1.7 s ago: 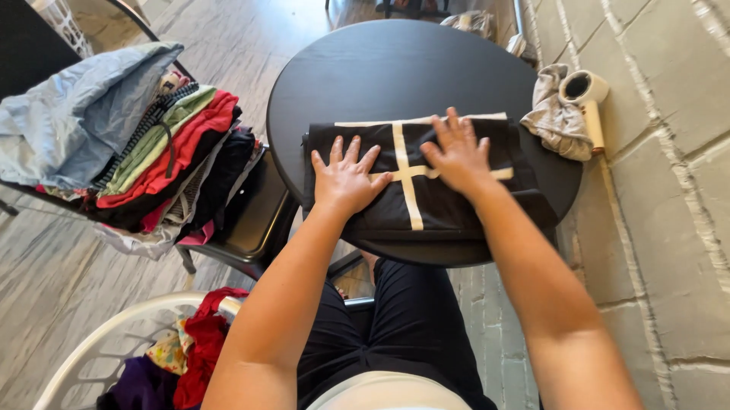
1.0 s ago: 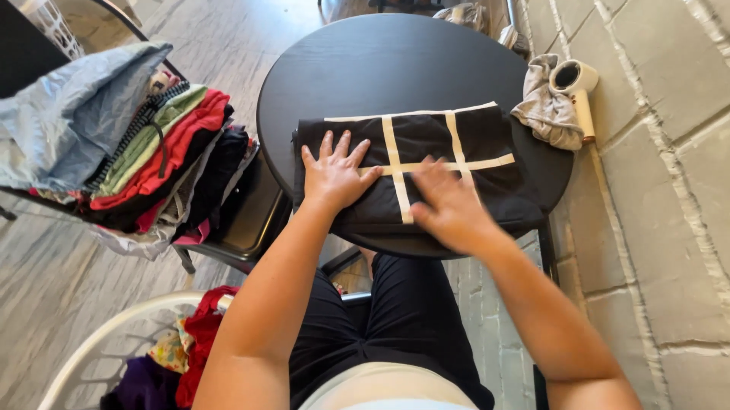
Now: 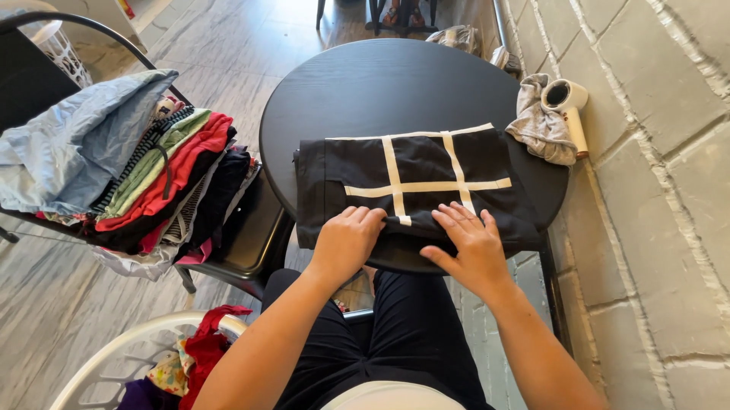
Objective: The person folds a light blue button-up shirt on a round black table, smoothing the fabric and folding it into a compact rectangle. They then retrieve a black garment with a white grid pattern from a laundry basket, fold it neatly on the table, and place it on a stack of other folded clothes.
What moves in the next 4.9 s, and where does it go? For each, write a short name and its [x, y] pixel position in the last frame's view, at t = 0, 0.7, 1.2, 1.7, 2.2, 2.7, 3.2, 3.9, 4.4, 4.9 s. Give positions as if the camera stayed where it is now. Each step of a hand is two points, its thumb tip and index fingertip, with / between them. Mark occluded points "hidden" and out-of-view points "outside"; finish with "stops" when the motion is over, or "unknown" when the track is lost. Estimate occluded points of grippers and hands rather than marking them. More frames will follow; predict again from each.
black garment with white grid pattern: [413, 190] [409, 186] [488, 241] [471, 246] [434, 188] [419, 198] [420, 203] [436, 176] [418, 200] [450, 208]
left hand: [380, 225]/[381, 218] [352, 215]/[363, 204] [346, 227]/[356, 221] [339, 236]/[346, 215] [348, 148]/[344, 113] [350, 177]/[329, 149] [321, 235]/[299, 222] [375, 153]/[356, 119] [351, 194]/[345, 185] [376, 206]/[378, 193]
right hand: [425, 246]/[433, 212] [469, 227]/[469, 198] [645, 214]/[677, 209] [608, 225]/[630, 210] [533, 102]/[556, 89] [433, 187]/[442, 164] [445, 190]/[460, 161] [432, 166]/[420, 152] [480, 190]/[456, 177] [523, 173]/[482, 163]

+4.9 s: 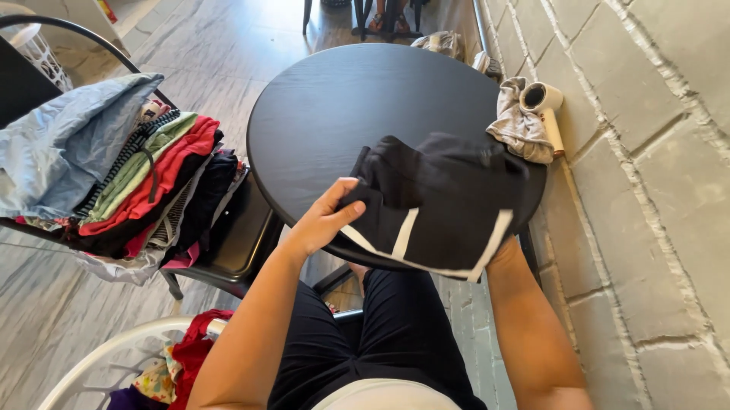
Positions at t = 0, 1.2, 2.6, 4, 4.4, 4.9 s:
black garment with white grid pattern: [433, 207] [376, 212] [387, 215] [394, 168] [411, 158] [393, 249]
left hand: [362, 207]/[363, 195] [305, 106]/[292, 87] [326, 253]/[292, 214] [323, 34]/outside [326, 254]/[358, 230] [360, 306]/[360, 300]
right hand: [502, 172]/[464, 163] [496, 164]/[490, 121] [463, 237]/[487, 184] [525, 14]/outside [525, 225]/[522, 223] [441, 276]/[445, 241]

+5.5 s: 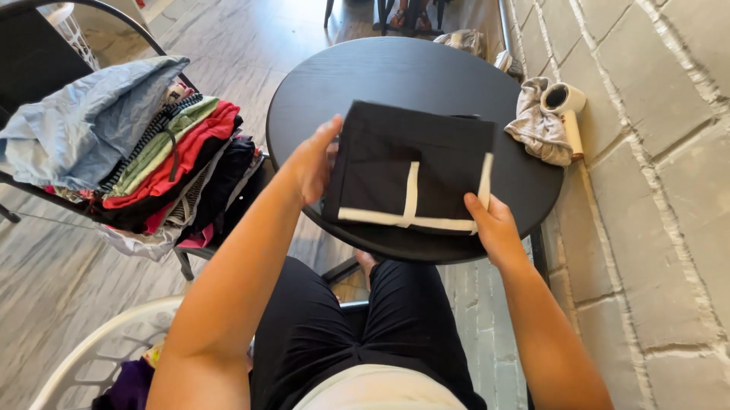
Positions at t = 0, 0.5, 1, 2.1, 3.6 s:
black garment with white grid pattern: [413, 169] [391, 193] [330, 196] hidden hidden
left hand: [343, 118]/[346, 135] [342, 216]/[311, 175] [289, 220]/[278, 208] unknown
right hand: [467, 195]/[459, 204] [446, 199]/[466, 183] [379, 191]/[389, 165] [253, 206]/[252, 181] [238, 349]/[229, 331]

